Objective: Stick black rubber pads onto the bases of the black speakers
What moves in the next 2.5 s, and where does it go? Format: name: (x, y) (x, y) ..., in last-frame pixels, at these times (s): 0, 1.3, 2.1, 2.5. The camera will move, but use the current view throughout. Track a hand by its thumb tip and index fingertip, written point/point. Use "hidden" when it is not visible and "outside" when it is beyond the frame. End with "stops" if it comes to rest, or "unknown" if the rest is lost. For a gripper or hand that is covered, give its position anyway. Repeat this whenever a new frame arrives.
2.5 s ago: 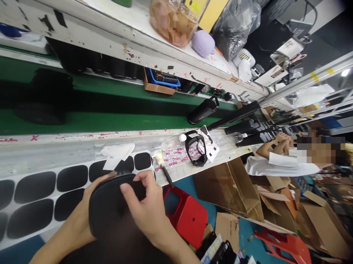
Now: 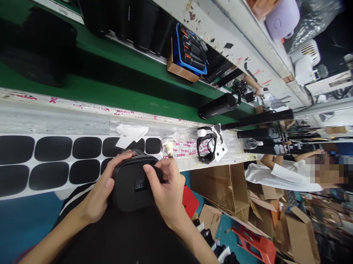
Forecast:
left hand: (112, 176)/(128, 156) (113, 180)/(129, 156) (111, 184)/(128, 156) (120, 180)/(127, 155)

